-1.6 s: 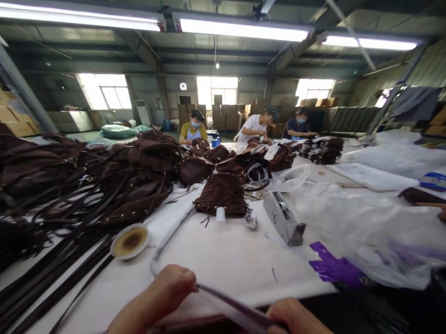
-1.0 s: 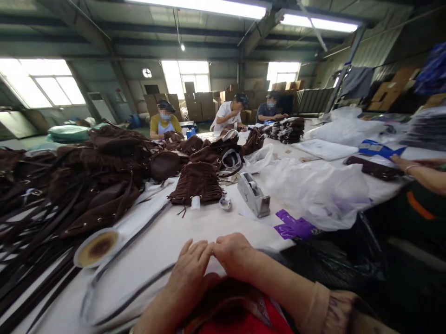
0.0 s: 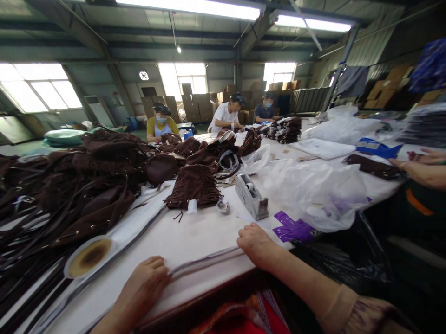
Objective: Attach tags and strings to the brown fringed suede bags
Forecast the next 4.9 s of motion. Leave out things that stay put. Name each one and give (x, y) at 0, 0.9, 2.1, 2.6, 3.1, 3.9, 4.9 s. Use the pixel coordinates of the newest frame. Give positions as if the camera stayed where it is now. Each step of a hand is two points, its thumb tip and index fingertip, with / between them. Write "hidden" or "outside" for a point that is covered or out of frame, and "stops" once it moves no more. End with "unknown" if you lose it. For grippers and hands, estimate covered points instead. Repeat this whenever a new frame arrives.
bag strap in white protective sleeve: (171, 274) (206, 262) hidden (241, 226) (146, 296) (133, 316) (118, 322)
left hand: (172, 272)/(167, 284) (216, 251)/(219, 259) unknown
right hand: (247, 250)/(245, 251) (227, 230)/(232, 241) unknown

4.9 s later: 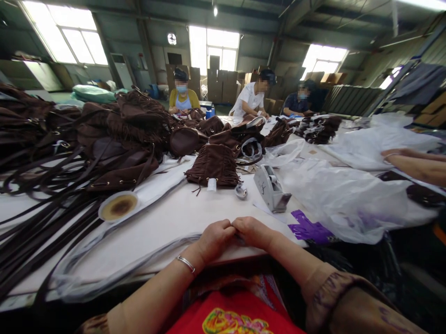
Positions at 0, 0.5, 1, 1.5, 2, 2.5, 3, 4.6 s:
bag strap in white protective sleeve: (143, 263) (147, 266) (129, 273) (232, 225) (232, 228) (228, 225) (227, 225) (231, 216)
left hand: (234, 236)/(234, 237) (236, 232)/(232, 236) (226, 232)/(226, 234) (232, 242)/(232, 233) (226, 229)/(224, 231) (223, 230)/(226, 231) (220, 233)/(224, 232) unknown
right hand: (235, 232)/(235, 233) (243, 232)/(239, 235) (239, 230)/(239, 237) (239, 222)/(236, 224) (236, 221)/(235, 223) (230, 227)/(230, 224) (232, 223)/(230, 223) (236, 218)/(235, 220)

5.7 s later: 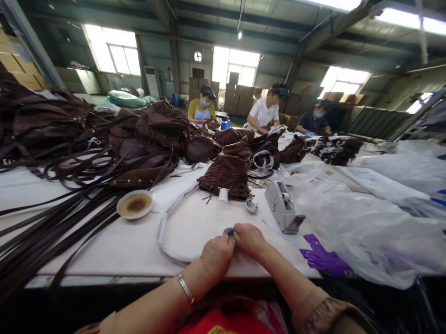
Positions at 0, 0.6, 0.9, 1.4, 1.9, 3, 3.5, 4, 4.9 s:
bag strap in white protective sleeve: (229, 234) (223, 238) (219, 232) (217, 232) (218, 232) (223, 238) (222, 241) (222, 233) (210, 213)
brown fringed suede bag: (226, 176) (226, 176) (226, 176) (226, 176) (226, 176) (225, 181) (225, 185) (226, 184) (229, 187)
white paper strip: hidden hidden hidden hidden hidden hidden hidden (270, 228) (229, 232)
left hand: (227, 247)/(231, 245) (220, 250)/(219, 248) (217, 242)/(217, 242) (210, 241)/(211, 242) (210, 241)/(210, 241) (216, 244)/(216, 245) (217, 250)/(215, 245) (217, 243)/(218, 241) (202, 218)/(208, 223)
right hand: (236, 234)/(237, 237) (227, 235)/(228, 238) (221, 227)/(225, 227) (218, 227)/(222, 227) (217, 227)/(220, 227) (223, 232)/(227, 231) (222, 233)/(224, 232) (281, 232)/(276, 233) (225, 223)/(225, 233)

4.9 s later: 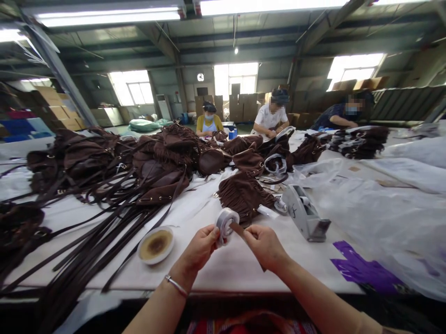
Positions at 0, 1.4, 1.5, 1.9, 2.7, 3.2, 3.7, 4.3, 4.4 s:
bag strap in white protective sleeve: (226, 224) (244, 238) (246, 239) (246, 237) (246, 238) (241, 236) (242, 252) (247, 260) (247, 262)
white paper strip: (247, 241) (260, 265) (258, 268) (253, 247) (248, 243) (243, 245) (242, 247) (246, 257) (247, 260)
left hand: (219, 228)/(226, 234) (237, 251)/(233, 257) (239, 251)/(233, 259) (241, 248)/(236, 256) (240, 251)/(234, 254) (239, 243)/(228, 250) unknown
right hand: (243, 233)/(244, 243) (246, 252)/(242, 254) (249, 257)/(243, 253) (256, 249)/(251, 248) (254, 252)/(251, 256) (257, 269)/(244, 258) (247, 252)/(245, 260) (249, 251)/(245, 254) (249, 252)/(250, 262)

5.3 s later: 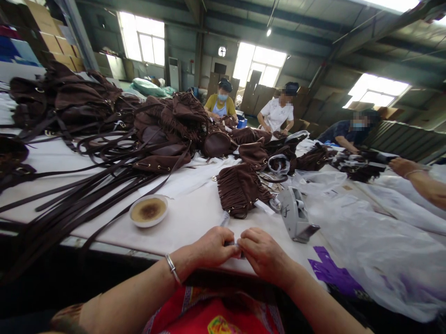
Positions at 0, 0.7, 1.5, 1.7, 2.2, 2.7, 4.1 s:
bag strap in white protective sleeve: (236, 247) (235, 248) (241, 241) (241, 235) (249, 240) (249, 236) (240, 224)
white paper strip: (237, 246) (238, 249) (243, 244) (240, 238) (247, 245) (247, 240) (243, 233)
piece of clear tape: hidden hidden hidden hidden hidden (312, 229) (244, 235)
left hand: (241, 252)/(237, 256) (238, 255)/(233, 253) (244, 243)/(238, 249) (243, 240)/(239, 246) (251, 248)/(246, 251) (253, 242)/(248, 245) (238, 239)/(241, 240)
right hand: (243, 247)/(241, 254) (241, 243)/(244, 252) (249, 253)/(242, 246) (285, 235)/(281, 225) (314, 218)/(315, 220) (317, 233)/(318, 237) (243, 238)/(243, 242)

